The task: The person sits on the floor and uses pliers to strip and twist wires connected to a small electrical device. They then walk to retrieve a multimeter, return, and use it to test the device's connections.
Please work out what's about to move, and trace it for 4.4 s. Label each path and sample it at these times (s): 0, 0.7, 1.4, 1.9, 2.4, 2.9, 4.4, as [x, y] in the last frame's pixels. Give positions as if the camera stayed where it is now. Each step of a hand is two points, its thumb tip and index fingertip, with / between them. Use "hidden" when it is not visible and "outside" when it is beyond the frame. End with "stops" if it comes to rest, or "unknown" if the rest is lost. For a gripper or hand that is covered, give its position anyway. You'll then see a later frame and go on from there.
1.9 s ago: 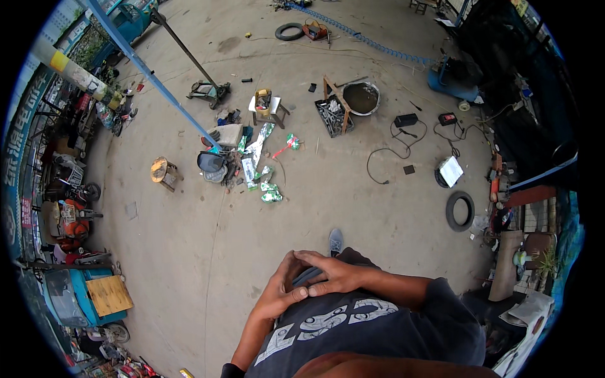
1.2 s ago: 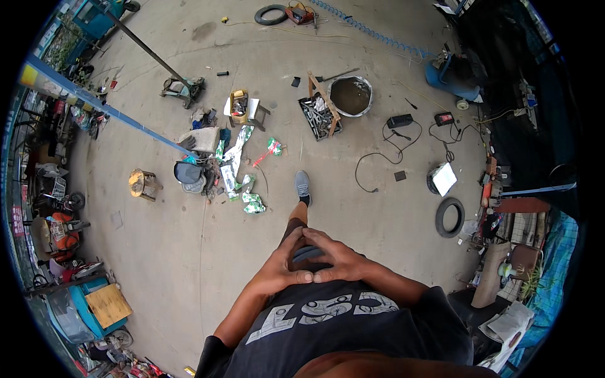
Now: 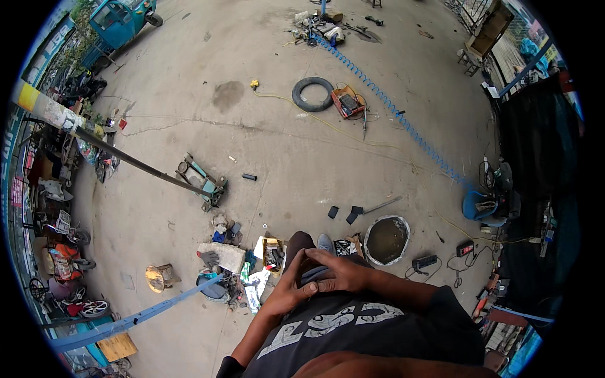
yellow digital multimeter: hidden [294, 34] [294, 34] [294, 34] [294, 34] [294, 34] [277, 8]
yellow and black test leads with probes: hidden [288, 43] [288, 43] [288, 43] [288, 43] [288, 43] [269, 21]
left hand: [319, 286]/[304, 250] [257, 97]/[255, 98] [247, 10]/[248, 22] outside outside [254, 8]/[252, 13] [247, 20]/[245, 20]
right hand: [316, 288]/[307, 251] [257, 101]/[256, 97] [248, 13]/[248, 21] outside outside [282, 12]/[288, 17] [269, 13]/[281, 15]

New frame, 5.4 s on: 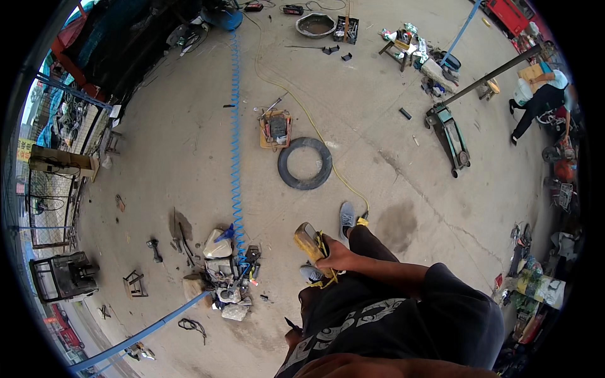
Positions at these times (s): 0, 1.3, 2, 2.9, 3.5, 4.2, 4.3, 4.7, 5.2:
yellow digital multimeter: [311, 245] [323, 17] outside outside outside outside outside outside outside
yellow and black test leads with probes: [326, 274] [273, 111] hidden [221, 4] outside outside outside outside outside
left hand: [300, 327]/[299, 329] [270, 100]/[272, 104] [263, 75]/[262, 78] [224, 2]/[225, 5] outside outside outside outside outside
right hand: [317, 265]/[319, 239] [324, 19]/[325, 22] outside outside outside outside outside outside outside

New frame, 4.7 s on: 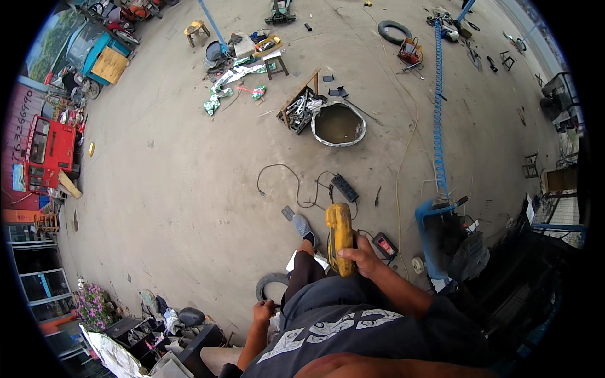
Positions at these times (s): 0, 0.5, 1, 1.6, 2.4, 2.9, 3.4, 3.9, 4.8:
yellow digital multimeter: [340, 238] [350, 242] [344, 243] [334, 240] [339, 203] [334, 189] [315, 193] [327, 205] [338, 210]
yellow and black test leads with probes: [329, 253] [331, 249] [325, 249] [345, 247] [351, 206] [354, 207] [353, 206] [351, 209] [351, 211]
left hand: [270, 300]/[273, 303] [259, 284]/[260, 286] [281, 244]/[282, 247] [331, 241]/[335, 239] [335, 209]/[343, 205] [329, 192]/[343, 187] [308, 196]/[326, 182] [317, 212]/[338, 191] [329, 220]/[354, 197]
right hand: [342, 251]/[336, 235] [349, 255]/[347, 237] [340, 251]/[341, 237] [327, 253]/[340, 234] [348, 210]/[346, 209] [357, 202]/[353, 199] [352, 207]/[351, 202] [350, 214]/[351, 209] [348, 219]/[348, 220]

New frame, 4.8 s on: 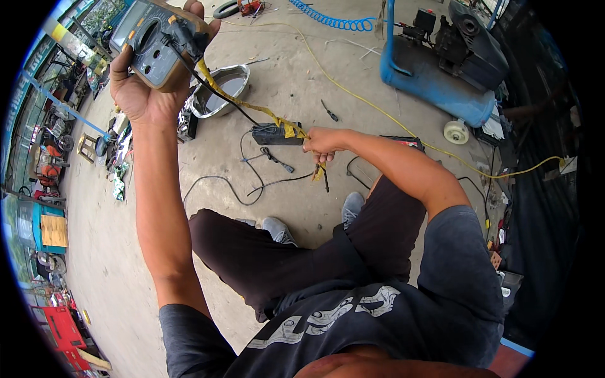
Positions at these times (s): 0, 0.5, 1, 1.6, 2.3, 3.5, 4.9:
yellow digital multimeter: [159, 43] [139, 70] [168, 90] [161, 133] [206, 163] [286, 205] [285, 202]
yellow and black test leads with probes: [298, 134] [299, 96] [333, 92] [328, 102] [338, 123] [352, 139] [347, 142]
left hand: [128, 51]/[166, 5] [105, 85]/[144, 31] [140, 100]/[188, 57] [145, 147]/[173, 107] [196, 169]/[207, 156] [283, 209]/[285, 206] [291, 212]/[285, 208]
right hand: [305, 149]/[310, 154] [327, 90]/[324, 92] [364, 70]/[363, 70] [379, 64]/[376, 69] [363, 67]/[363, 72] [348, 103]/[350, 107] [342, 101]/[346, 106]

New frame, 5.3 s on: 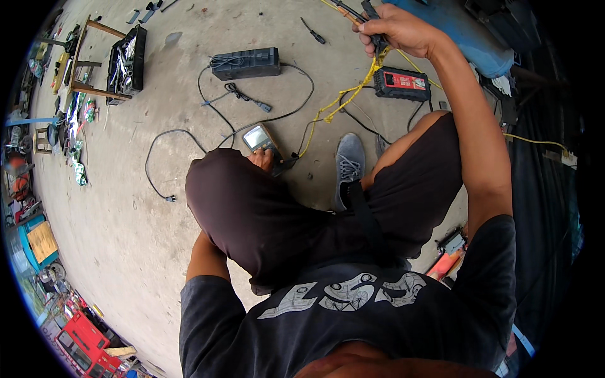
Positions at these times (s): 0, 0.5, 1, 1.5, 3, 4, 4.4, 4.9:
yellow and black test leads with probes: [361, 83] [359, 81] [354, 82] [348, 86] [351, 87] [352, 83] [348, 80] [343, 94]
left hand: [268, 156]/[265, 155] [270, 154]/[264, 158] [268, 150]/[263, 158] [265, 165]/[260, 164] [264, 164]/[252, 149] [264, 166]/[249, 149] [244, 161]/[236, 156] [232, 136]/[231, 135]
right hand: [359, 28]/[363, 35] [350, 19]/[350, 27] [342, 19]/[344, 27] [336, 20]/[337, 26] [341, 20]/[343, 27] [347, 31]/[350, 35] [340, 31]/[350, 32] [331, 42]/[337, 45]

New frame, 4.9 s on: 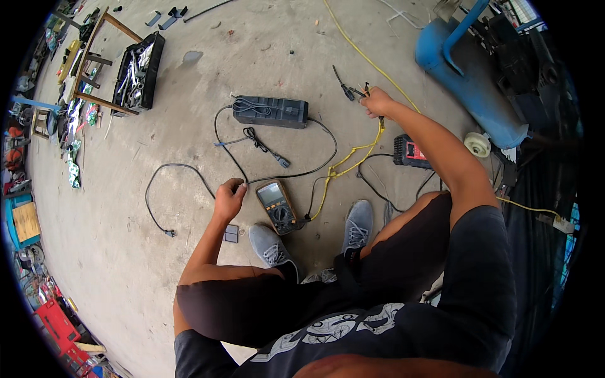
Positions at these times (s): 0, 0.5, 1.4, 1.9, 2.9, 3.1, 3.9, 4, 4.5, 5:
yellow and black test leads with probes: [361, 156] [359, 154] [345, 190] [326, 234] [319, 230] [320, 229] [317, 230] [318, 231] [324, 226] [330, 234]
black plug with short cable stub: [345, 88] [344, 86] [287, 130] [255, 174] [258, 173] [262, 176] [254, 189] [254, 189] [256, 175] [251, 177]
left hand: [244, 185]/[242, 183] [246, 183]/[248, 183] [259, 114]/[280, 135] [237, 139]/[258, 140] [246, 145]/[248, 105] [249, 165]/[251, 112] [266, 175]/[256, 147] [269, 176]/[258, 149] [259, 167]/[248, 150] [245, 155]/[235, 146]
right hand: [359, 100]/[364, 103] [348, 103]/[353, 101] [312, 120]/[313, 119] [288, 202]/[266, 171] [278, 192]/[264, 169] [281, 187]/[267, 161] [278, 200]/[271, 174] [278, 204]/[272, 178] [293, 186]/[280, 168] [304, 211]/[297, 200]

